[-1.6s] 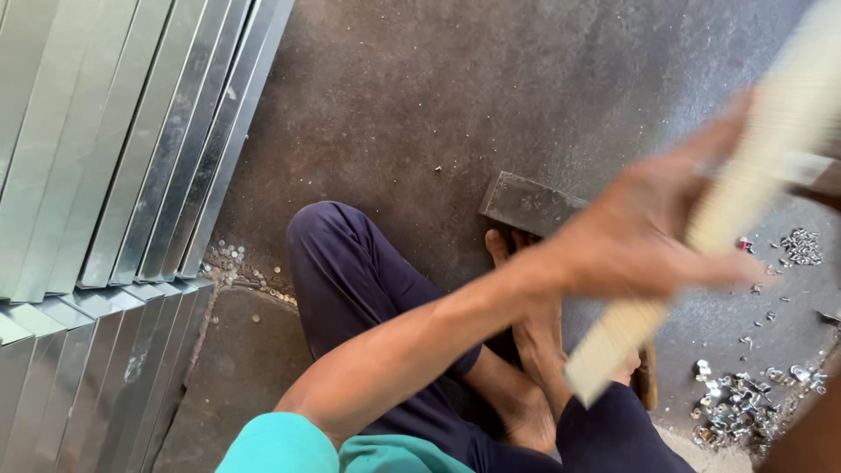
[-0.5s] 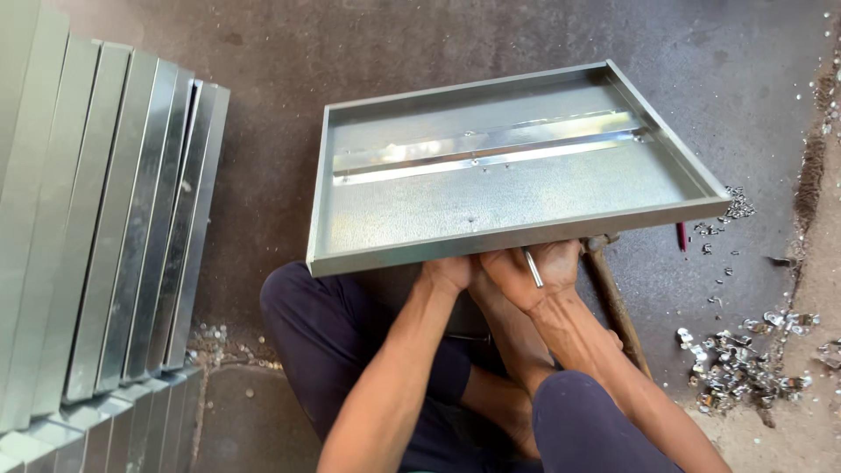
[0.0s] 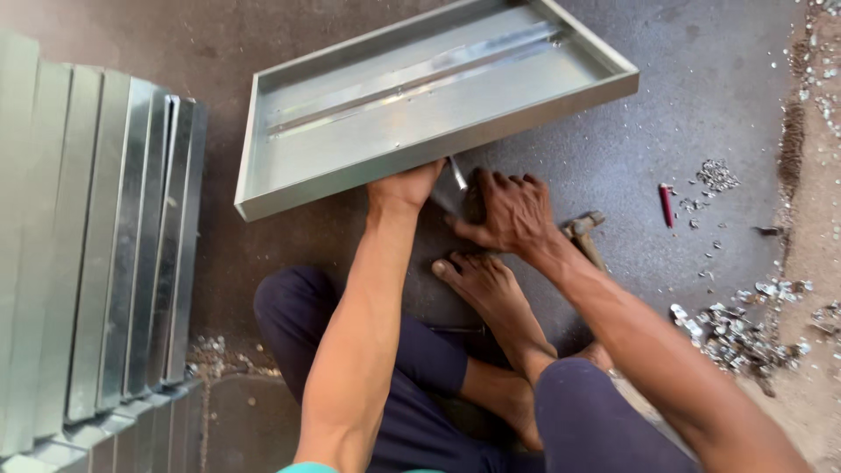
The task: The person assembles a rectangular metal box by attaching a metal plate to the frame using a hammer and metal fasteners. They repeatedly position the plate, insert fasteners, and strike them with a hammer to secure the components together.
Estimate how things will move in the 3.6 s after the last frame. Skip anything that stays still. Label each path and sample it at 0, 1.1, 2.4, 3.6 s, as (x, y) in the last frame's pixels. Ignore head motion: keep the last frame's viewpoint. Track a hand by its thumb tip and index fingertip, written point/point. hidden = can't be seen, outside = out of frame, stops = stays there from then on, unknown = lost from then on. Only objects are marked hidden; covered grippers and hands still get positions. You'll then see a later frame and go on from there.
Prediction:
rectangular sheet-metal tray: (423, 102) (457, 142) (460, 138) (487, 136)
wooden-handled hammer: (589, 250) (626, 296) hidden (594, 181)
left hand: (382, 120)/(412, 95) (426, 192)/(445, 181) (430, 183)/(450, 175) (482, 261)/(521, 201)
right hand: (450, 223)/(484, 177) (635, 367)/(640, 335) (590, 267)/(599, 295) (584, 270)/(586, 258)

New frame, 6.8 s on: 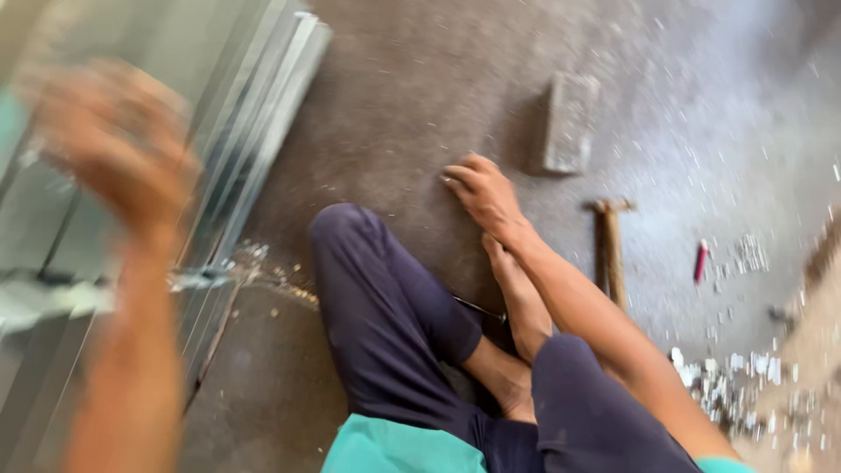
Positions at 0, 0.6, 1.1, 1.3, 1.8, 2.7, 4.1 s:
wooden-handled hammer: (611, 256) (611, 256) (584, 183) (581, 202) stops
long dark nail punch: (480, 309) (543, 302) (508, 219) (594, 208) (682, 233) (706, 240) (706, 240)
pile of shiny metal clips: (725, 388) (725, 388) (725, 388) (725, 388) (725, 388) (811, 308) (745, 309)
right hand: (451, 186)/(447, 173) (493, 188)/(491, 164) (641, 182)/(643, 175) (723, 229)/(723, 222) (829, 292)/outside (801, 309)/(810, 302) outside

